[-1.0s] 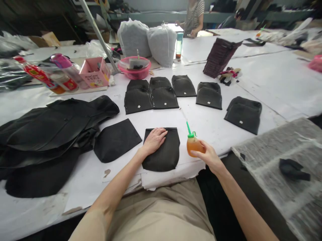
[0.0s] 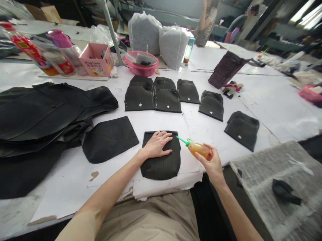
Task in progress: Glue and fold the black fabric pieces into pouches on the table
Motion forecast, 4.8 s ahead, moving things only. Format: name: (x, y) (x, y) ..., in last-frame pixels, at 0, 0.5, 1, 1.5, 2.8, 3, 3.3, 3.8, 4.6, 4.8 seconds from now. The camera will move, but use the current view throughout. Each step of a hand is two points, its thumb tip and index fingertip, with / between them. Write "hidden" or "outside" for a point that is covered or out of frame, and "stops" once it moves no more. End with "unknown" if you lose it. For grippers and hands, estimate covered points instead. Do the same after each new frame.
orange glue bottle with green nozzle: (199, 150) (200, 147) (196, 144) (195, 144) (198, 154) (199, 157) (201, 163) (203, 173) (203, 181) (203, 183)
left hand: (172, 151)/(173, 140) (172, 151)/(173, 140) (172, 151)/(173, 140) (172, 150)/(173, 140) (171, 150)/(173, 139) (171, 150)/(172, 139) (171, 150)/(172, 139) (171, 150)/(173, 139) (176, 172)/(179, 166) (173, 175)/(177, 170)
right hand: (196, 153)/(204, 145) (197, 151)/(206, 142) (192, 149)/(201, 138) (192, 148)/(197, 137) (194, 158)/(201, 147) (195, 162)/(203, 151) (197, 167)/(204, 155) (199, 179)/(208, 165) (200, 187)/(209, 173) (200, 190)/(209, 176)

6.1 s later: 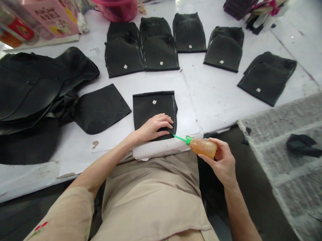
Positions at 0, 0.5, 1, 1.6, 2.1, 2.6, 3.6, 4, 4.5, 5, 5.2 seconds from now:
orange glue bottle with green nozzle: (203, 147) (207, 144) (203, 146) (200, 148) (191, 151) (188, 151) (176, 149) (185, 150) (198, 145) (208, 150) (205, 150)
black fabric pouch piece: (155, 115) (158, 112) (157, 112) (158, 113) (157, 112) (157, 112) (158, 111) (158, 111) (158, 109) (163, 110) (164, 110)
left hand: (170, 133)/(172, 130) (177, 124)/(177, 121) (176, 124)/(177, 121) (177, 123)/(177, 120) (177, 123)/(178, 120) (164, 127)/(168, 120) (166, 124)/(169, 120) (165, 123)/(169, 120) (162, 127)/(165, 118) (176, 121)/(171, 113) (177, 121)/(172, 113)
right hand: (199, 154)/(210, 140) (201, 149)/(216, 137) (197, 153)/(212, 141) (194, 153)/(209, 142) (187, 157)/(200, 145) (183, 157)/(195, 145) (172, 156)/(184, 143) (183, 154)/(191, 142) (202, 145)/(202, 138) (205, 153)/(218, 144) (199, 155)/(215, 146)

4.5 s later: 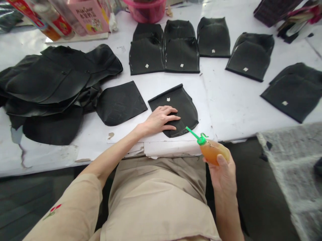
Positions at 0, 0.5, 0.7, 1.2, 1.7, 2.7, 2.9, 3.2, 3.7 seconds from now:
orange glue bottle with green nozzle: (212, 152) (222, 159) (219, 159) (219, 158) (204, 158) (185, 148) (180, 147) (178, 146) outside
black fabric pouch piece: (174, 110) (178, 112) (179, 112) (180, 114) stops
left hand: (176, 128)/(180, 120) (190, 125)/(186, 116) (192, 124)/(186, 115) (193, 124)/(188, 116) (193, 124)/(189, 115) (159, 115)/(156, 117) (158, 114)/(156, 118) (158, 114)/(155, 118) (162, 109)/(157, 109)
right hand: (218, 153)/(216, 146) (219, 161)/(234, 154) (212, 163)/(231, 156) (209, 161)/(230, 157) (196, 162)/(214, 154) (179, 154)/(193, 143) (175, 153)/(188, 142) (173, 151)/(185, 140) outside/(294, 135)

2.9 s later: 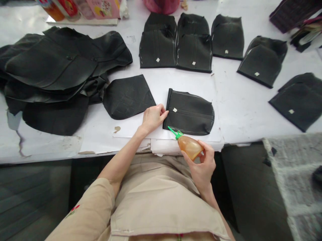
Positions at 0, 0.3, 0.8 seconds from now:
orange glue bottle with green nozzle: (189, 147) (187, 145) outside
left hand: (167, 112)/(164, 115) (166, 111)/(163, 115) (172, 107)/(166, 106)
right hand: (183, 153)/(198, 142) (182, 151)/(194, 140) outside/(309, 144)

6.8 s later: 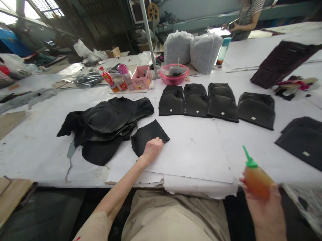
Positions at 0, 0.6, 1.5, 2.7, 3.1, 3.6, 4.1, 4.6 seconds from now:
orange glue bottle with green nozzle: hidden (228, 171) (228, 171) (230, 171) (230, 171) (222, 160) (219, 150) (219, 148)
black fabric pouch piece: (149, 139) (174, 156) (181, 170) (188, 165) (185, 161) (184, 156) stops
left hand: (164, 144)/(162, 148) (174, 176)/(179, 154) (170, 137)/(169, 140) (172, 142)/(171, 142) (188, 139)/(184, 140) (190, 153)/(189, 143) stops

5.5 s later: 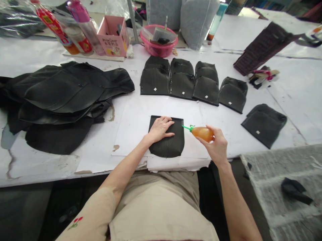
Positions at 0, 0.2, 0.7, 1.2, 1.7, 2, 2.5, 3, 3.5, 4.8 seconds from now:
orange glue bottle with green nozzle: (202, 133) (203, 137) (204, 144) (205, 153) (206, 159) (206, 160) (205, 165) (204, 168) (203, 170) (206, 167)
left hand: (173, 133)/(174, 124) (173, 133)/(174, 124) (173, 133)/(174, 123) (173, 134)/(174, 124) (173, 134)/(174, 126) (178, 153)/(179, 146) (176, 151)/(177, 146) (175, 149)/(178, 149) (175, 149)/(177, 149) (182, 144)/(183, 140)
right hand: (197, 137)/(206, 126) (197, 139)/(206, 129) (199, 147)/(208, 137) (201, 157)/(211, 146) (201, 163)/(212, 153) (201, 164)/(212, 153) (201, 169)/(211, 158) (200, 172)/(210, 162) (199, 176)/(209, 164) (201, 171)/(215, 162)

